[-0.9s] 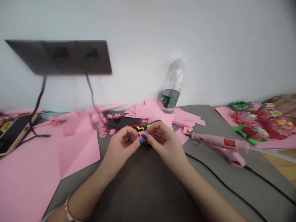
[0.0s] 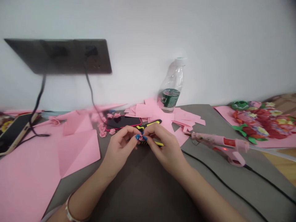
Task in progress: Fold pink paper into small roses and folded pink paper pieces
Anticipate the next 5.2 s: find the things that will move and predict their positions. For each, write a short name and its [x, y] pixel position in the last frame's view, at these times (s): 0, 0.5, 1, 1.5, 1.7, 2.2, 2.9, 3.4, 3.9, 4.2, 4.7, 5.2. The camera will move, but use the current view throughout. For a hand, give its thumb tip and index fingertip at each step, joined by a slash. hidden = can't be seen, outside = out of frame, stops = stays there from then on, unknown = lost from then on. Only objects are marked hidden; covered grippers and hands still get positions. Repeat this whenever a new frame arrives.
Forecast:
left hand: [140, 134]/[140, 137] [142, 134]/[141, 135] [143, 137]/[143, 135] [141, 139]/[142, 137] [138, 138]/[141, 135] [138, 134]/[137, 130] [137, 133]/[139, 134] [141, 136]/[141, 130] [137, 136]/[139, 134] [136, 136]/[139, 137] [140, 136]/[137, 130] [139, 138]/[141, 137]
right hand: [147, 135]/[145, 140] [143, 137]/[144, 139] [142, 136]/[147, 136] [144, 136]/[145, 136] [143, 136]/[144, 133] [144, 132]/[147, 134] [144, 136]/[143, 137] [148, 132]/[147, 136] [145, 134]/[145, 135] [145, 133]/[145, 132] [146, 134]/[150, 137] [145, 133]/[149, 134]

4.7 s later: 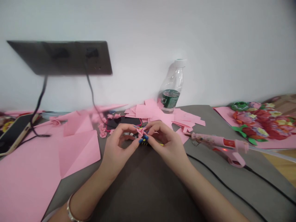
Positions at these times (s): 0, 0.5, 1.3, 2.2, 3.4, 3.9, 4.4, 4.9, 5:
small pink paper rose: [141, 133] [142, 134] [142, 138] [142, 134] [142, 135] [142, 136] [144, 139] [141, 137] [142, 136]
left hand: [140, 137]/[138, 131] [139, 138]/[141, 137] [139, 136]/[137, 134] [138, 136]/[138, 132] [138, 135]/[143, 133] [138, 136]/[143, 135] [139, 138]/[138, 136] [138, 138]/[140, 134] [138, 138]/[141, 132]
right hand: [146, 135]/[150, 138] [145, 134]/[149, 135] [143, 136]/[145, 137] [143, 135]/[146, 133] [143, 134]/[142, 139] [145, 137]/[145, 140] [146, 139]/[147, 143] [142, 137]/[143, 142] [143, 137]/[143, 141]

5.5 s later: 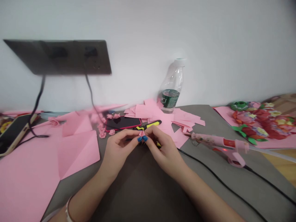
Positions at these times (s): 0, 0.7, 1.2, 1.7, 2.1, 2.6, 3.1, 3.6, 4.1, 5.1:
left hand: [141, 137]/[142, 134] [138, 136]/[141, 136] [138, 136]/[140, 137] [139, 137]/[140, 138] [141, 136]/[141, 139] [142, 134]/[139, 141] [140, 133]/[137, 131] [141, 134]/[135, 131] [142, 134]/[138, 135] [140, 134]/[134, 127]
right hand: [145, 137]/[144, 142] [144, 138]/[144, 141] [144, 137]/[142, 137] [144, 137]/[144, 141] [143, 137]/[142, 138] [144, 133]/[146, 135] [141, 136]/[144, 137] [141, 137]/[143, 137] [142, 138]/[145, 139] [140, 138]/[143, 143]

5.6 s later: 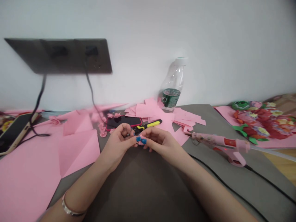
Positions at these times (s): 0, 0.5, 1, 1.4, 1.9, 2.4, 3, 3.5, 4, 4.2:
small pink paper rose: [141, 140] [142, 138] [143, 138] [144, 140] [142, 136] [142, 138] [140, 134] stops
left hand: [145, 137]/[132, 132] [144, 137]/[139, 140] [145, 136]/[142, 140] [147, 136]/[143, 142] [143, 133]/[137, 135] [142, 134]/[141, 136] [141, 132]/[140, 133] [140, 134]/[141, 131] [138, 132]/[141, 132] [140, 132]/[137, 128]
right hand: [138, 139]/[139, 139] [143, 134]/[144, 136] [143, 134]/[144, 134] [143, 134]/[146, 140] [143, 132]/[146, 137] [144, 136]/[146, 138] [141, 138]/[141, 133] [143, 135]/[141, 131] stops

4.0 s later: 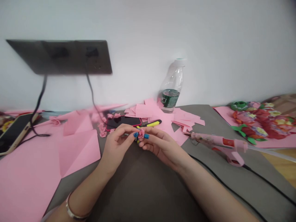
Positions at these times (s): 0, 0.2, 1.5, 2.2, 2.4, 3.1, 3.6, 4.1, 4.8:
small pink paper rose: [141, 134] [141, 134] [141, 135] [142, 135] [142, 135] [140, 137] [140, 142] [141, 136] [140, 135]
left hand: [137, 132]/[140, 133] [140, 133]/[137, 129] [142, 136]/[142, 130] [141, 139]/[143, 131] [141, 136]/[143, 131] [142, 133]/[142, 136] [144, 139]/[142, 143] [143, 135]/[143, 131] [144, 137]/[142, 133]
right hand: [142, 135]/[140, 131] [142, 135]/[139, 131] [145, 135]/[145, 138] [143, 134]/[144, 138] [145, 135]/[144, 137] [146, 136]/[146, 139] [145, 139]/[144, 146] [146, 133]/[145, 132] [145, 134]/[146, 136]

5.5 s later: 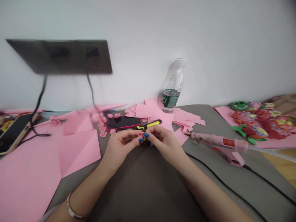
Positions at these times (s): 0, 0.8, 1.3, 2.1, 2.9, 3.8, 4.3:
small pink paper rose: [142, 136] [143, 137] [143, 138] [143, 137] [143, 138] [143, 139] [146, 141]
right hand: [144, 133]/[146, 138] [147, 130]/[149, 133] [145, 135]/[147, 135] [142, 136]/[148, 137] [147, 132]/[149, 136] [143, 134]/[147, 139] [148, 135]/[151, 136]

